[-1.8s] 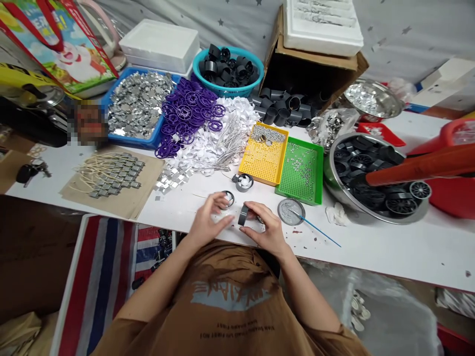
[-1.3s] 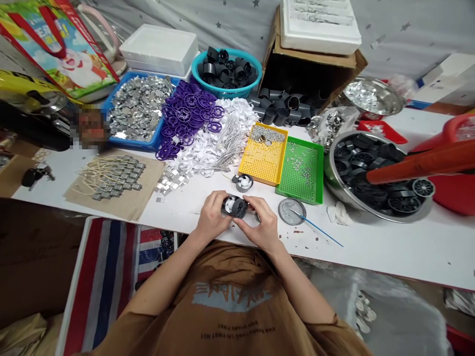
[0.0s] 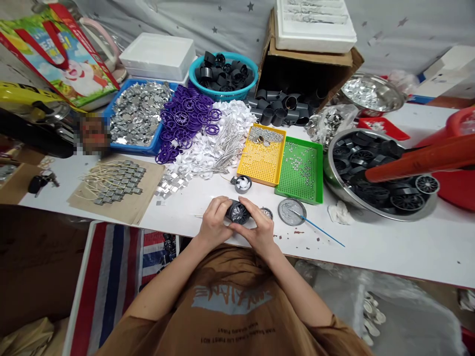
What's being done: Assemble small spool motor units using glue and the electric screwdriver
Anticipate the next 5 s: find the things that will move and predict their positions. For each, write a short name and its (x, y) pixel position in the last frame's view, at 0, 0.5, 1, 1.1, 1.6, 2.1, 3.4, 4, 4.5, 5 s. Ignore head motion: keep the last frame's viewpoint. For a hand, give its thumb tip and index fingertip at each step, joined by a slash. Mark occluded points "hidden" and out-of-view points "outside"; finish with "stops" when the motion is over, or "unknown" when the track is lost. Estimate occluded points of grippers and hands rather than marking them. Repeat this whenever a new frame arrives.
black cylindrical motor housing: (235, 210) (240, 209) (207, 199) (194, 195) stops
black spoked end cap: (238, 213) (240, 221) (201, 203) (194, 192) (190, 195) stops
black cylindrical motor housing: (243, 184) (243, 184) (243, 184) (243, 184) (239, 189) (242, 211) (242, 215) (247, 215) (238, 212) (240, 214)
black spoked end cap: (266, 214) (266, 214) (266, 214) (266, 214) (265, 213) (265, 213) (249, 217) (252, 225) (237, 219) (240, 221)
left hand: (236, 218)/(234, 203) (239, 227)/(236, 200) (212, 210)/(205, 198) (203, 208)/(200, 201) (224, 202)/(237, 184) (245, 220)/(245, 202) (234, 222)/(249, 206) (245, 233)/(244, 203) (238, 228)/(237, 201) (238, 229)/(239, 205)
right hand: (231, 224)/(239, 199) (242, 221)/(242, 197) (235, 207)/(239, 188) (237, 196)/(242, 176) (237, 201)/(239, 182) (260, 223)/(262, 204) (243, 231)/(249, 205) (246, 230)/(248, 202) (242, 229)/(242, 200) (242, 229)/(242, 205)

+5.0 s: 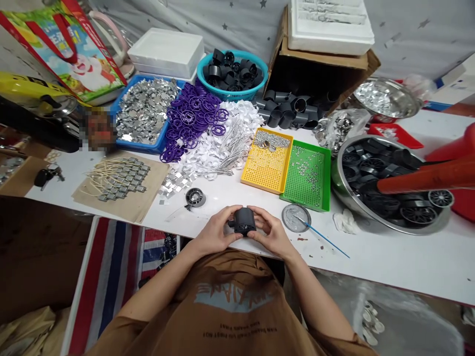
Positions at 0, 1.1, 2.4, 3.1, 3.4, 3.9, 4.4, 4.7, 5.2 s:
black cylindrical motor housing: (195, 198) (220, 207) (203, 204) (203, 204) (203, 204) (203, 204) hidden hidden hidden
black spoked end cap: (194, 196) (221, 205) (215, 202) hidden hidden hidden hidden hidden hidden
black cylindrical motor housing: (244, 220) (233, 212) (205, 203) stops
black spoked end cap: (246, 227) (236, 210) (230, 207) hidden hidden hidden hidden hidden hidden
purple spoked plastic ring: hidden hidden (187, 179) (203, 192) (206, 192) (195, 195) stops
left hand: (242, 235)/(244, 209) (225, 211)/(223, 188) (173, 209)/(178, 204) (187, 186)/(190, 183) (196, 197)/(198, 194) (185, 204)/(198, 197) (189, 204)/(200, 198) stops
right hand: (246, 235)/(247, 209) (241, 224)/(235, 195) (191, 175)/(188, 176) (205, 200)/(205, 189) (207, 200)/(208, 190) (199, 201)/(195, 193) (199, 202)/(198, 194) stops

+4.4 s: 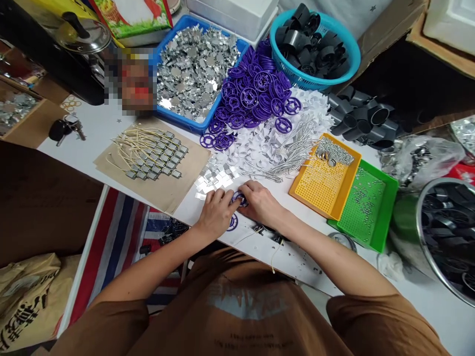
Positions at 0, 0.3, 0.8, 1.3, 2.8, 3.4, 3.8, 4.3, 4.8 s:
purple spoked plastic ring: (231, 222) (231, 222) (231, 222) (231, 222) (234, 208) (236, 206) (231, 202) stops
purple spoked plastic ring: (239, 199) (239, 199) (236, 197) hidden (261, 195) stops
small square metal plate: hidden hidden hidden hidden (226, 201) (236, 206) (232, 202) stops
left hand: (229, 206)/(241, 201) (230, 206)/(240, 201) (230, 208)/(241, 202) (207, 204)/(212, 198) (222, 204)/(225, 195) (227, 206)/(232, 197) (218, 208)/(232, 202) (219, 209)/(234, 204) (218, 213)/(234, 205)
right hand: (239, 205)/(240, 196) (239, 205)/(241, 197) (239, 206)/(239, 198) (240, 217)/(243, 204) (236, 215)/(232, 200) (238, 213)/(232, 199) (232, 210)/(228, 196) stops

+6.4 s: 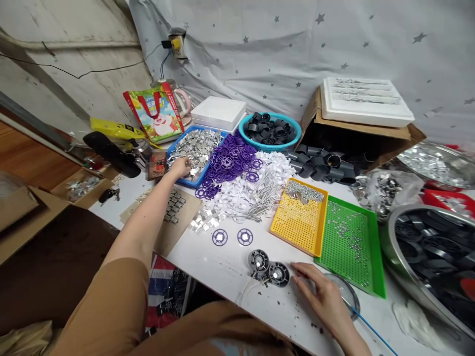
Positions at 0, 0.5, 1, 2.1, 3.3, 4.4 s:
right hand: (295, 276)/(291, 266) (299, 278)/(294, 268) (283, 264)/(277, 252) (287, 269)/(288, 252) (295, 269)/(295, 255) (290, 278)/(287, 263)

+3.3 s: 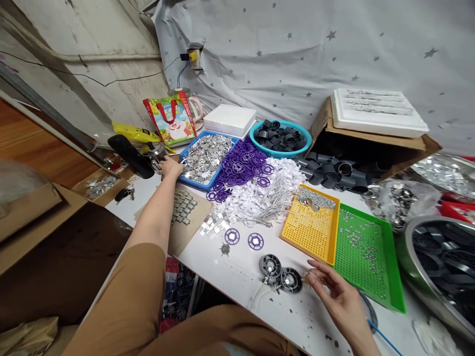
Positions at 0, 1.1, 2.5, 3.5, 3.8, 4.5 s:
star-shaped metal plate: (307, 278) (303, 280) (295, 285) stops
star-shaped metal plate: (225, 249) (225, 249) (225, 249) (225, 249) (228, 249) (235, 249)
left hand: (182, 167)/(169, 160) (276, 279)/(282, 256) (298, 301)/(297, 276) (299, 302)/(296, 275) (255, 263)/(254, 248) (238, 255)/(235, 243)
right hand: (309, 277)/(309, 263) (305, 285)/(301, 270) (302, 284)/(295, 282) (295, 281)/(295, 260) (290, 259)/(291, 258) (239, 254)/(239, 247)

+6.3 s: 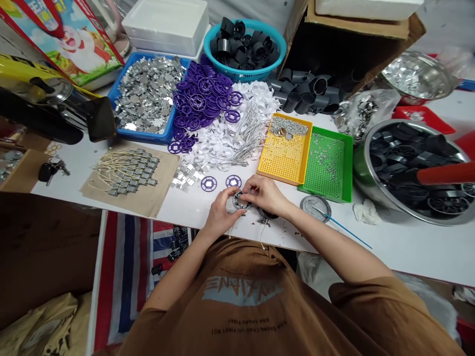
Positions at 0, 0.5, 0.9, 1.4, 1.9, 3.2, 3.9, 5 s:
thin blue glue brush: hidden hidden hidden (351, 225) (377, 238) (375, 238) (375, 234) (334, 220)
left hand: (244, 209)/(238, 189) (244, 209)/(237, 190) (244, 210)/(238, 189) (255, 212)/(261, 189) (319, 261)/(325, 247) (329, 264)/(332, 249) (283, 218)/(282, 198) (279, 220)/(282, 198)
right hand: (241, 197)/(244, 194) (240, 202)/(244, 191) (241, 202)/(241, 192) (351, 231)/(347, 234) (361, 235)/(357, 227) (382, 241)/(367, 235) (386, 236)/(368, 231) (336, 221)/(327, 218)

